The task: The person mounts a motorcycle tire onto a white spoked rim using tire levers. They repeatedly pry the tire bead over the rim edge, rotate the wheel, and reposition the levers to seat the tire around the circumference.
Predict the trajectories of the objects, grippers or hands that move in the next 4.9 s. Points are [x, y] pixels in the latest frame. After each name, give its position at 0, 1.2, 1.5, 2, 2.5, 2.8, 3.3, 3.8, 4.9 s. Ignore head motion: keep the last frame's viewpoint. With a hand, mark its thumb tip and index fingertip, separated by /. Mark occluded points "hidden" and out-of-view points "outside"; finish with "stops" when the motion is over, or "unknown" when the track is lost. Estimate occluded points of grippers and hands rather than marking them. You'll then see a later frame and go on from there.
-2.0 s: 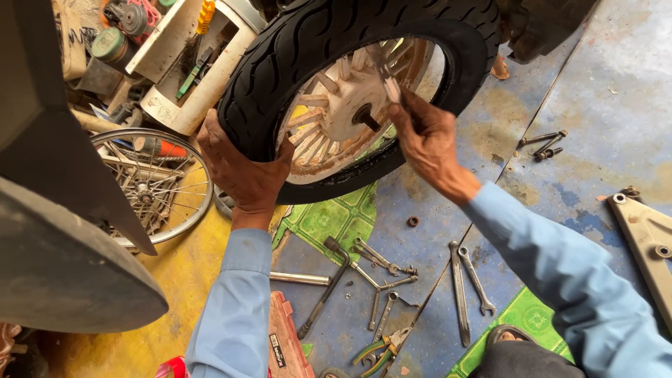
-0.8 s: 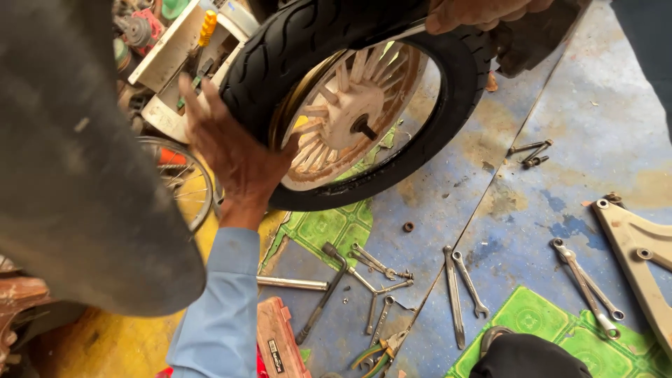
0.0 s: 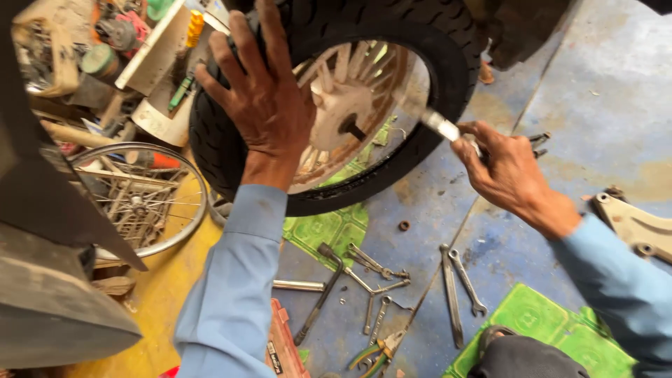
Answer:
black motorcycle tire: [336, 100] [329, 99] [328, 100] [335, 103] [320, 186] [339, 194] [365, 188] [366, 183] [383, 186]
shiny flat tire lever: [441, 126] [439, 160] [455, 194] [464, 208] [473, 222] stops
left hand: [310, 71]/[258, 14] [310, 76]/[260, 10] [309, 78]/[262, 13] [296, 90]/[221, 22] [281, 157]/[215, 131] [323, 140]/[247, 120] [357, 116]/[264, 81] [345, 129]/[281, 96] [421, 80]/[385, 39]
right hand: [459, 142]/[461, 128] [442, 173]/[448, 175] [455, 202]/[466, 212] [428, 108]/[456, 89] [416, 142]/[430, 127] [434, 127]/[438, 118] [448, 102]/[450, 96] [449, 96]/[449, 90] [444, 132]/[429, 142]

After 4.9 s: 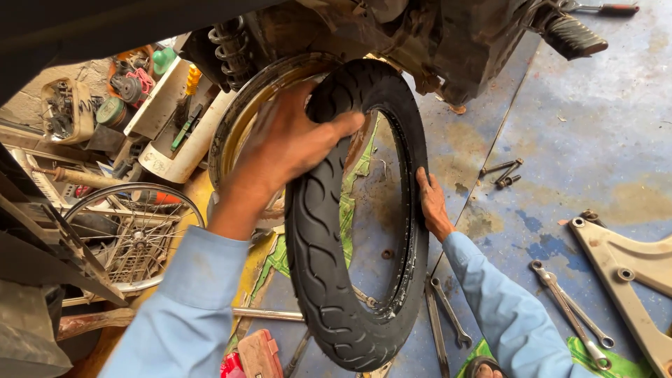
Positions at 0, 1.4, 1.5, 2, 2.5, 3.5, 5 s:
black motorcycle tire: [357, 212] [311, 227] [310, 230] [323, 205] [332, 184] [295, 168] [293, 161]
left hand: [361, 117]/[332, 83] [310, 223]/[239, 161] [311, 218]/[236, 158] [298, 201]/[234, 158] [288, 186]/[238, 147] [275, 162]/[217, 92] [264, 146]/[221, 87]
right hand: [417, 154]/[408, 164] [436, 235]/[455, 215] [423, 256]/[441, 247] outside [358, 348]/[350, 330] [349, 97]/[385, 53] [355, 83]/[367, 55]

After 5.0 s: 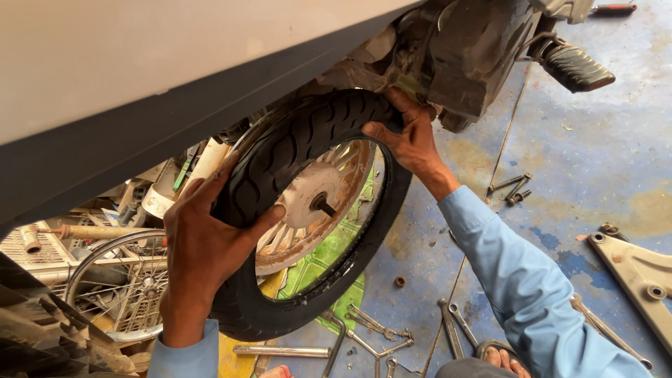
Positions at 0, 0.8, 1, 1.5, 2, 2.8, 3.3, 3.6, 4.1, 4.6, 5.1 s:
black motorcycle tire: [310, 215] [312, 217] [316, 214] [324, 209] [330, 212] [331, 209] [320, 214] [299, 222] [286, 223] [299, 202] [306, 197]
left hand: [281, 210]/[235, 157] [285, 212]/[242, 162] [286, 213]/[242, 162] [300, 225]/[251, 170] [310, 228]/[255, 176] [304, 220]/[252, 171] [274, 256]/[219, 221] [236, 217]/[187, 171] [221, 174]/[170, 139] [247, 172]/[204, 130] [268, 183]/[222, 112]
right hand: [364, 129]/[372, 98] [367, 130]/[372, 99] [366, 123]/[402, 108] [374, 133]/[377, 93] [377, 132]/[381, 85] [373, 131]/[404, 122] [373, 123]/[412, 120] [372, 120]/[388, 107] [372, 119]/[381, 102] [371, 148]/[371, 108] [380, 157]/[409, 125]

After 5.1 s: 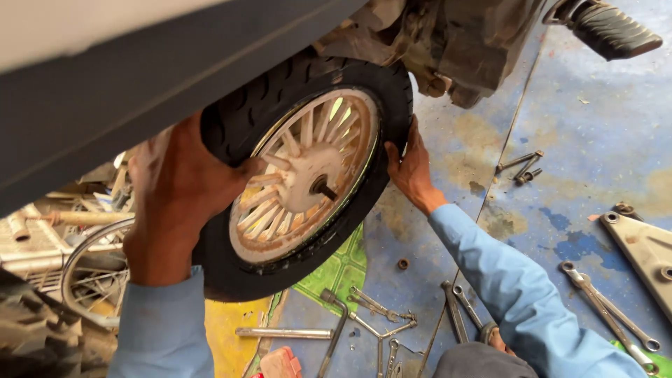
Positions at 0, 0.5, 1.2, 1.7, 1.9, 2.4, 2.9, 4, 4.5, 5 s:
black motorcycle tire: [304, 178] [311, 166] [274, 173] [298, 171] [297, 170] stops
shiny flat tire lever: [490, 256] [490, 256] [490, 256] [469, 251] [456, 253] [422, 268] [375, 253] [339, 243] [345, 252] [367, 262]
left hand: [264, 164]/[209, 86] [267, 152]/[206, 78] [230, 231]/[155, 210] [244, 221]/[163, 195] [246, 224]/[154, 212] [241, 228]/[157, 219] [243, 234]/[163, 217] [232, 254]/[191, 223] stops
right hand: [382, 133]/[414, 98] [380, 136]/[407, 99] [526, 273]/[539, 260] [485, 252]/[492, 244] [475, 251]/[476, 241] [440, 250]/[433, 241] [414, 253]/[403, 228] [361, 279]/[357, 269] [378, 275]/[370, 265] [399, 282]/[387, 275]

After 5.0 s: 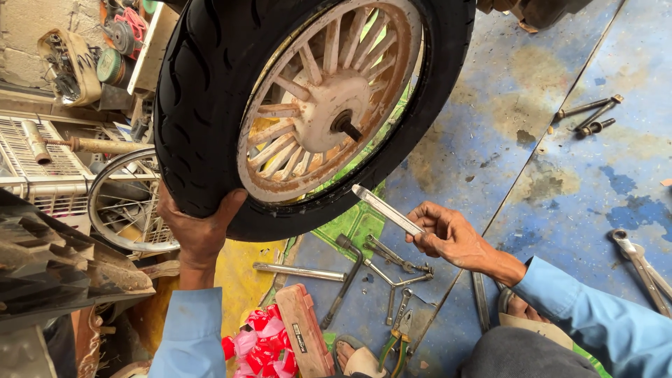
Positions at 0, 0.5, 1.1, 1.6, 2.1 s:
shiny flat tire lever: [393, 214] [378, 205] [330, 193] [326, 215] [321, 219]
left hand: [241, 191]/[201, 157] [243, 191]/[202, 156] [238, 197]/[197, 168] [235, 197]/[175, 175] [238, 201]/[172, 176]
right hand: [422, 236]/[409, 227] [394, 224]/[391, 211] [349, 193]/[355, 195] [340, 226]/[336, 220] [333, 232]/[329, 225]

